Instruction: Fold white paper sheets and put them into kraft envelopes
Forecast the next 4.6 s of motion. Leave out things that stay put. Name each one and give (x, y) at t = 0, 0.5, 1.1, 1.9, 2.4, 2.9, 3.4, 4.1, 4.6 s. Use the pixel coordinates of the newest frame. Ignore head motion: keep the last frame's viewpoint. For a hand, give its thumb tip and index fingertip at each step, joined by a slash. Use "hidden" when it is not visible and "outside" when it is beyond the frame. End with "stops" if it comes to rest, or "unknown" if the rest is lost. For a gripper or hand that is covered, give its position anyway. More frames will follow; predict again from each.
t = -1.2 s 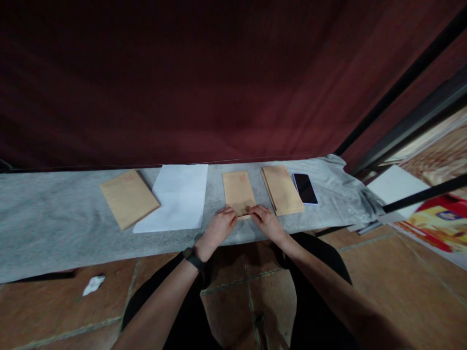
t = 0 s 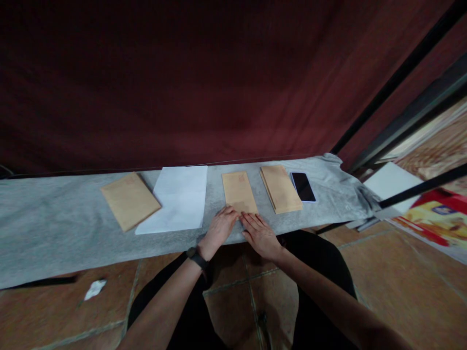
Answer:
left hand: (236, 219)/(238, 221) (234, 219)/(236, 222) (244, 227)/(251, 214) (249, 233)/(248, 215) (251, 235)/(248, 214) (249, 231)/(246, 213) (239, 221)/(242, 214) (235, 219)/(239, 215) (231, 218)/(234, 211)
right hand: (244, 234)/(238, 219) (251, 229)/(249, 214) (250, 231)/(248, 215) (250, 223)/(246, 210) (244, 199)/(243, 189) (243, 197)/(241, 185) (241, 210)/(235, 204) (248, 216)/(246, 217) (250, 221)/(244, 215)

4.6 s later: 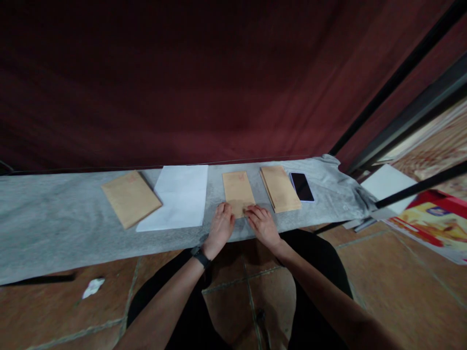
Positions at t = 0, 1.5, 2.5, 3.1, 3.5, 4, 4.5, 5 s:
left hand: (231, 217)/(234, 210) (245, 215)/(242, 204) (238, 212)/(232, 201) (248, 197)/(248, 187) (254, 184)/(252, 175) (257, 199)/(257, 189) (261, 219)/(262, 206) (264, 236)/(264, 219)
right hand: (249, 220)/(244, 214) (253, 214)/(253, 218) (256, 219)/(247, 212) (255, 225)/(245, 217) (254, 227)/(246, 217) (257, 226)/(248, 222) (265, 213)/(257, 213) (258, 212)/(251, 210)

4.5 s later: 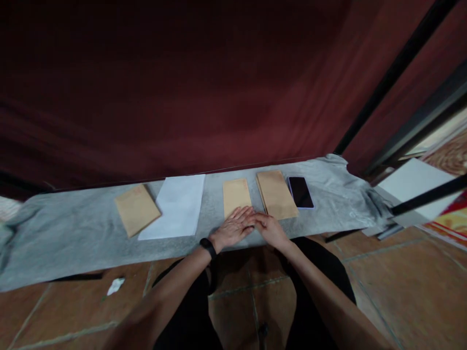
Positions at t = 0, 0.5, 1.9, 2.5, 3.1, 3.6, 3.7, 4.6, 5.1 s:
left hand: (253, 229)/(255, 214) (255, 247)/(256, 229) (250, 219)/(251, 207) (251, 192)/(249, 185) (251, 218)/(253, 208) (252, 239)/(251, 221) (252, 241)/(250, 222) (241, 245)/(234, 227) (253, 224)/(253, 213)
right hand: (255, 223)/(246, 223) (248, 222)/(242, 219) (248, 239)/(243, 226) (250, 236)/(243, 225) (259, 230)/(250, 231) (251, 229)/(245, 219) (249, 232)/(244, 221) (253, 241)/(250, 224) (254, 238)/(250, 224)

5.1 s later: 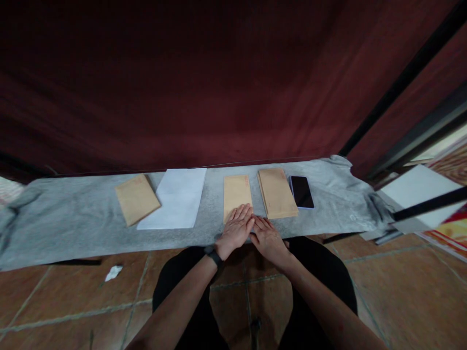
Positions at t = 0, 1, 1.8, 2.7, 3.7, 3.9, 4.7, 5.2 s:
kraft envelope: (238, 197) (238, 198) (238, 198) (238, 198) (241, 191) (242, 189) (247, 177) (234, 197)
left hand: (252, 221)/(253, 210) (255, 189)/(250, 182) (248, 231)/(250, 217) (229, 219)/(225, 211) (236, 219)/(234, 213) (236, 217)/(232, 213) (236, 209)/(237, 206) (238, 219)/(240, 206)
right hand: (252, 234)/(249, 221) (252, 234)/(248, 219) (251, 235)/(248, 220) (250, 230)/(248, 216) (249, 217)/(251, 215) (248, 216)/(251, 215) (255, 207)/(252, 201) (241, 224)/(236, 207)

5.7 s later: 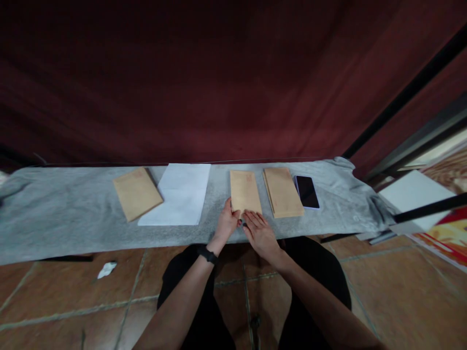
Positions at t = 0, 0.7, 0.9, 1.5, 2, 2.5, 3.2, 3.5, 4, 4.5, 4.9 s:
left hand: (241, 212)/(236, 199) (247, 231)/(254, 215) (251, 238)/(252, 219) (255, 242)/(250, 219) (253, 240)/(247, 219) (244, 231)/(238, 218) (253, 223)/(253, 210) (257, 195)/(254, 185) (257, 194)/(257, 186) (249, 233)/(251, 217) (247, 236)/(243, 217)
right hand: (245, 228)/(241, 215) (250, 232)/(247, 217) (252, 234)/(247, 218) (254, 234)/(250, 219) (254, 232)/(249, 219) (253, 228)/(251, 216) (252, 230)/(251, 218) (251, 230)/(251, 217) (251, 230)/(250, 216) (253, 231)/(251, 217) (254, 231)/(256, 216)

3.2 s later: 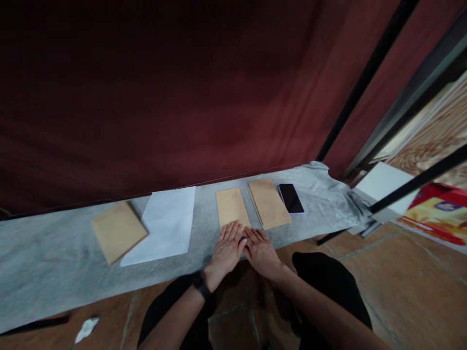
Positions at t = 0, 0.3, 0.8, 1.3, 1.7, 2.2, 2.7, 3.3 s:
left hand: (244, 240)/(243, 226) (245, 210)/(241, 200) (245, 209)/(245, 200) (241, 251)/(241, 234) (239, 256)/(234, 236) (243, 257)/(236, 238) (246, 252)/(236, 235) (237, 250)/(227, 239)

